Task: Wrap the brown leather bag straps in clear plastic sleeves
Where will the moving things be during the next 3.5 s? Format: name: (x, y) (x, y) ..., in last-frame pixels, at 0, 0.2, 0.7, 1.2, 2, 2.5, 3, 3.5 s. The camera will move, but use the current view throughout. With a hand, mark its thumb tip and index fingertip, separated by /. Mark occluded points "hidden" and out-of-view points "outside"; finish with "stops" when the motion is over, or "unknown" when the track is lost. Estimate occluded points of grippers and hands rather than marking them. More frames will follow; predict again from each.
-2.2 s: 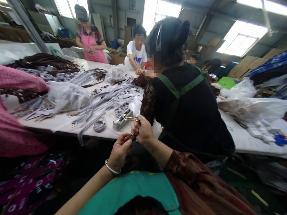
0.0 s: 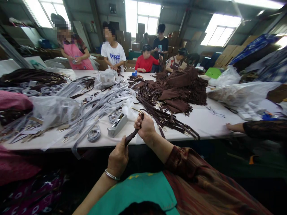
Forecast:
brown leather strap with gold clasps: (131, 136) (133, 136) (132, 138) (135, 144) (137, 152) (144, 150) (151, 148) (151, 147)
clear plastic sleeve: hidden hidden hidden (147, 138) (146, 146) (148, 147) (155, 147) (157, 149)
left hand: (127, 147)/(126, 136) (128, 147)/(131, 137) (130, 144)/(132, 133) (137, 154)/(141, 145) (144, 150)/(141, 154) unknown
right hand: (141, 111)/(142, 116) (140, 111)/(141, 116) (138, 116)/(138, 122) (147, 134)/(146, 135) (145, 147)/(144, 148) (146, 154)/(146, 152) (159, 133)/(160, 137) (157, 133)/(159, 137)

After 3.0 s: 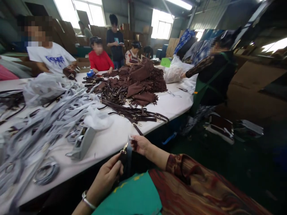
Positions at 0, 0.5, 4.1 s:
brown leather strap with gold clasps: (123, 158) (123, 156) (150, 153)
clear plastic sleeve: (129, 152) (131, 155) (149, 143)
right hand: (130, 136)/(132, 140) (126, 137)/(131, 140) (152, 150)/(153, 152)

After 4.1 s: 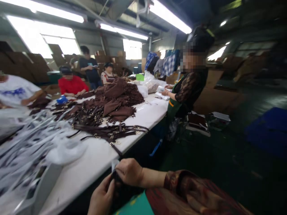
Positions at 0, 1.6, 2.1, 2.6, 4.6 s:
brown leather strap with gold clasps: (115, 178) (101, 206) (103, 199) (105, 193) (113, 169)
clear plastic sleeve: (115, 165) (105, 184) (109, 172) (109, 172) (119, 167)
right hand: (117, 173)/(120, 175) (107, 187)/(110, 190) (102, 196)/(105, 192) (111, 186)/(110, 189) (119, 161)/(120, 163)

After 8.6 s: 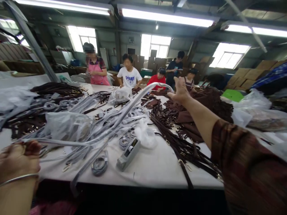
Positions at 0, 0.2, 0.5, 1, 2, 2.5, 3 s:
brown leather strap with gold clasps: hidden (104, 122) (95, 129) (103, 118) hidden hidden hidden
clear plastic sleeve: (119, 119) (110, 119) (99, 127) (106, 115) hidden hidden hidden
clear plastic sleeve: hidden hidden hidden hidden (196, 190) outside hidden
right hand: (167, 98)/(169, 88) (137, 125)/(135, 123) (137, 150)/(134, 149) (139, 160)/(137, 160) outside/(196, 212) outside unknown

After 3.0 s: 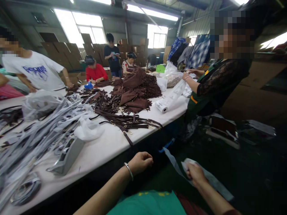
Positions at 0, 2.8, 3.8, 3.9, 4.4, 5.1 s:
clear plastic sleeve: hidden (124, 160) (111, 163) (110, 163) (109, 166) (108, 169)
brown leather strap with gold clasps: hidden (86, 167) (92, 165) (93, 164) (88, 168) (85, 172)
left hand: (153, 160)/(154, 162) (97, 168)/(109, 171) (99, 171)/(103, 170) (98, 170)/(102, 174) (94, 173)/(99, 175) (93, 176)/(98, 176)

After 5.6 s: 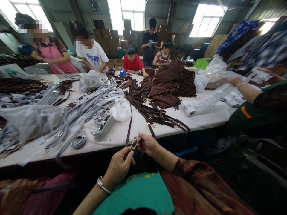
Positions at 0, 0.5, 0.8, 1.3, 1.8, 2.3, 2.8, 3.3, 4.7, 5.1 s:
clear plastic sleeve: (141, 150) (139, 143) (136, 141) (159, 121) (182, 138) (163, 147) (139, 147) (134, 145) (128, 147) (129, 150)
brown leather strap with gold clasps: (127, 145) (129, 142) (130, 140) (149, 143) (167, 156) (153, 159) (132, 156) (123, 153) (100, 151) (125, 152)
left hand: (135, 152)/(136, 152) (137, 149)/(137, 156) (138, 145)/(137, 152) (144, 156)/(146, 151) (162, 167)/(160, 174) (149, 167)/(148, 176) (131, 161)/(131, 171) (128, 162)/(123, 172) (122, 163)/(125, 165) (125, 153)/(125, 159)
right hand: (139, 132)/(136, 138) (139, 134)/(137, 141) (136, 138)/(138, 146) (158, 120)/(156, 127) (184, 125)/(183, 128) (163, 132)/(162, 137) (137, 144)/(139, 152) (133, 145)/(135, 154) (128, 152)/(130, 156) (131, 154)/(132, 159)

